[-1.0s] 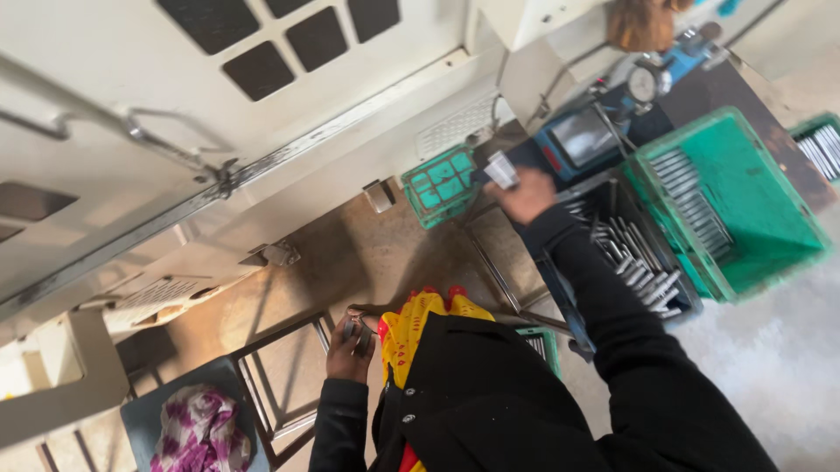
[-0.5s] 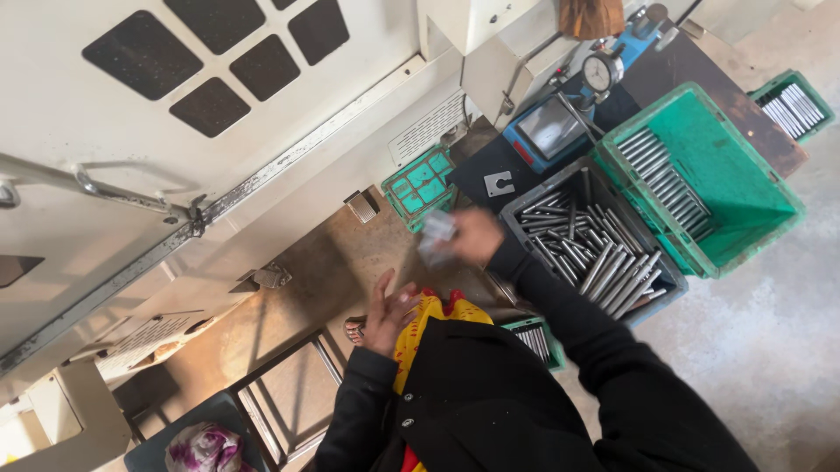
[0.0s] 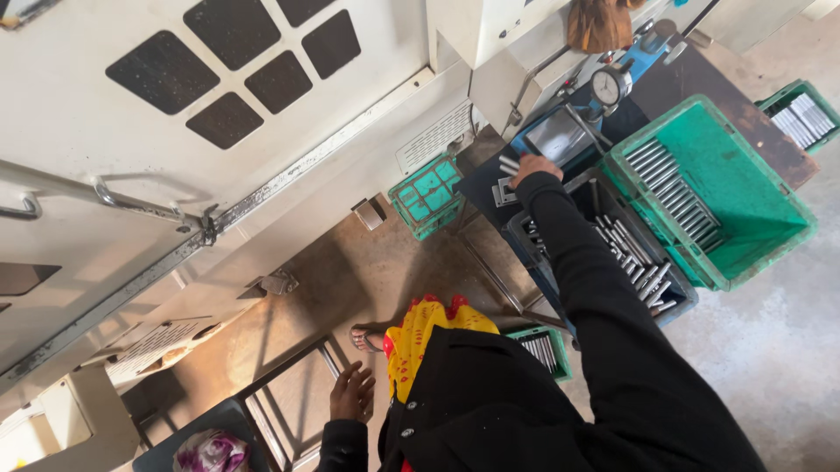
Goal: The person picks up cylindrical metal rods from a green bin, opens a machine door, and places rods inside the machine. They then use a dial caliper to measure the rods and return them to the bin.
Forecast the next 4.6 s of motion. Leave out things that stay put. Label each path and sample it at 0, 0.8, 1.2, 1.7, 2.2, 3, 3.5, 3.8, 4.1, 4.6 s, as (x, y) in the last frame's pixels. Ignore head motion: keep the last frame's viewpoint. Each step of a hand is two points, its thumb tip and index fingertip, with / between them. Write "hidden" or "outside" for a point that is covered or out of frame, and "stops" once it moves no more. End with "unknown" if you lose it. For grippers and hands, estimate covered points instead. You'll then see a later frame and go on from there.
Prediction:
pair of cylindrical metal rods: (514, 168) (434, 256) (395, 281) (341, 326) (354, 344) (358, 338) (364, 343) (373, 343) (370, 348) (374, 338)
left hand: (358, 370)/(361, 360) (398, 278)/(396, 253) (396, 293)/(398, 269) (286, 302)/(316, 276) (304, 331)/(332, 293) (329, 355)/(289, 287) (343, 358)/(295, 303) (343, 361)/(304, 325) (342, 363)/(304, 341) (333, 347)/(318, 329)
right hand: (509, 179)/(522, 165) (433, 265)/(421, 257) (400, 288)/(391, 283) (357, 332)/(331, 310) (373, 321)/(332, 311) (372, 341)/(355, 336) (374, 355)/(355, 341) (380, 353)/(368, 345) (379, 355)/(367, 343) (379, 345)/(366, 332)

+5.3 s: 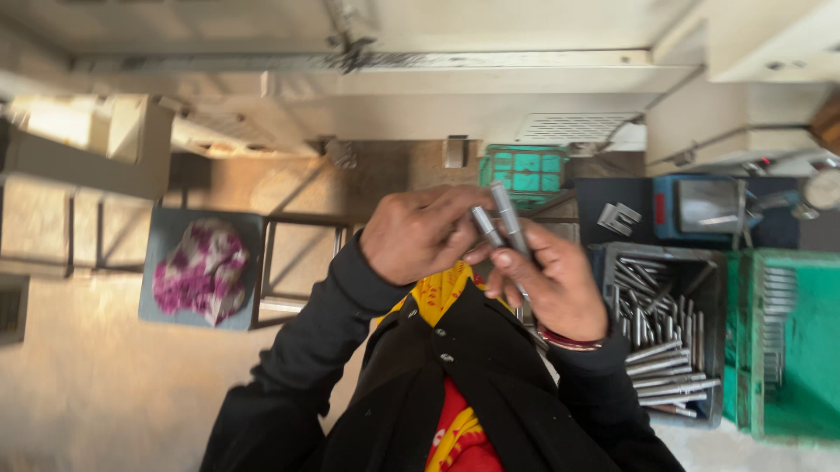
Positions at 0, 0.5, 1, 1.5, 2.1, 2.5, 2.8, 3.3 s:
pair of cylindrical metal rods: (507, 239) (655, 269) (774, 316) (777, 332) (778, 331) hidden hidden hidden
left hand: (469, 222)/(486, 195) (393, 224)/(401, 214) (362, 247)/(366, 239) (361, 255)/(364, 247) (369, 273)/(371, 267) (378, 286)/(382, 284) (381, 293)/(381, 292) (386, 290)/(389, 284)
right hand: (502, 253)/(486, 227) (647, 278)/(659, 275) (756, 328)/(764, 328) (764, 325)/(774, 342) (762, 322)/(767, 334) (761, 318)/(766, 332) (769, 324)/(774, 337) (779, 318)/(784, 309)

